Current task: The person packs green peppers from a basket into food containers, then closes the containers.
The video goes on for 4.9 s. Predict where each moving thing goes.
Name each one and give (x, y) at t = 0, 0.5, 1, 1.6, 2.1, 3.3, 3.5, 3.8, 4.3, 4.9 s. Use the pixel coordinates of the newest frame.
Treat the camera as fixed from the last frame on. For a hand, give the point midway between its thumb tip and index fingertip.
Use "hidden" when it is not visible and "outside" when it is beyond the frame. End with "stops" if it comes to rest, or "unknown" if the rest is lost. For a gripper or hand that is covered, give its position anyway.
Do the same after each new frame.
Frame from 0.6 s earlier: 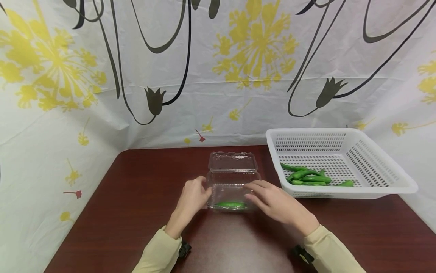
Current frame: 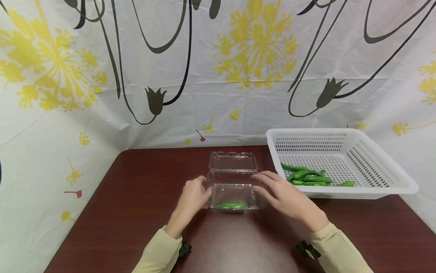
right hand: (257, 182) (264, 177) (270, 173) (276, 170) (281, 167) (289, 165) (291, 165) (292, 166) (295, 166) (299, 166)

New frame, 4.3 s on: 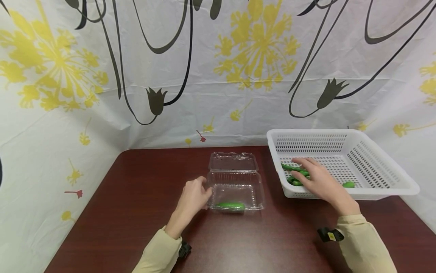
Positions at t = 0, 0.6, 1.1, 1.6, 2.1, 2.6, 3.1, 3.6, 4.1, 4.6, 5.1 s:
right hand: (296, 166) (300, 167) (301, 170) (301, 174) (301, 179) (302, 182) (306, 186) (308, 189) (310, 188) (308, 185) (312, 177)

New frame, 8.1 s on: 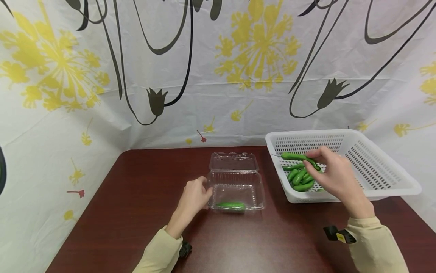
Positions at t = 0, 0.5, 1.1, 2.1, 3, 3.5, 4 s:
long curved green pepper: (301, 158) (295, 158) (288, 159) (278, 164) (270, 167) (265, 170) (258, 174)
right hand: (310, 160) (305, 161) (299, 162) (287, 166) (279, 170) (274, 172) (267, 176)

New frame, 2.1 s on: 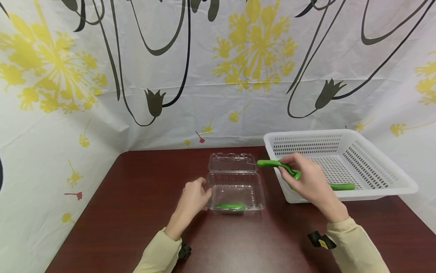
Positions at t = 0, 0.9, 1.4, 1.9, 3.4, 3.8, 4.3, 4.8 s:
long curved green pepper: (277, 164) (268, 168) (263, 170) (257, 175) (244, 186) (241, 191) (239, 194) (236, 196)
right hand: (286, 166) (277, 170) (273, 172) (265, 176) (253, 188) (249, 193) (246, 195) (245, 196)

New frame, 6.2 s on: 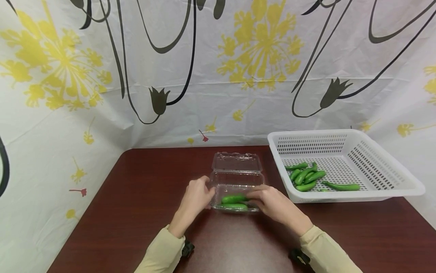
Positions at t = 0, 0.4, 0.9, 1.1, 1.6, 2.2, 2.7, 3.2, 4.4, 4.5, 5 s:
right hand: (252, 201) (253, 204) (252, 203) (252, 202) (256, 193) (268, 183) (277, 175) (287, 170) (300, 174) stops

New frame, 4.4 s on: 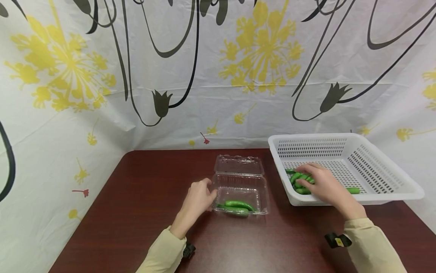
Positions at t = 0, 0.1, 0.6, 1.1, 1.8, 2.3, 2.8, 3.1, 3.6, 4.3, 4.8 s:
short green pepper: (304, 190) (304, 190) (304, 190) (304, 190) (304, 190) (301, 190) (301, 189) (300, 189) (301, 188) (299, 179) (302, 173)
right hand: (300, 177) (301, 177) (301, 179) (301, 183) (303, 189) (303, 191) (305, 192) (305, 192) (306, 192) (304, 182) (306, 177)

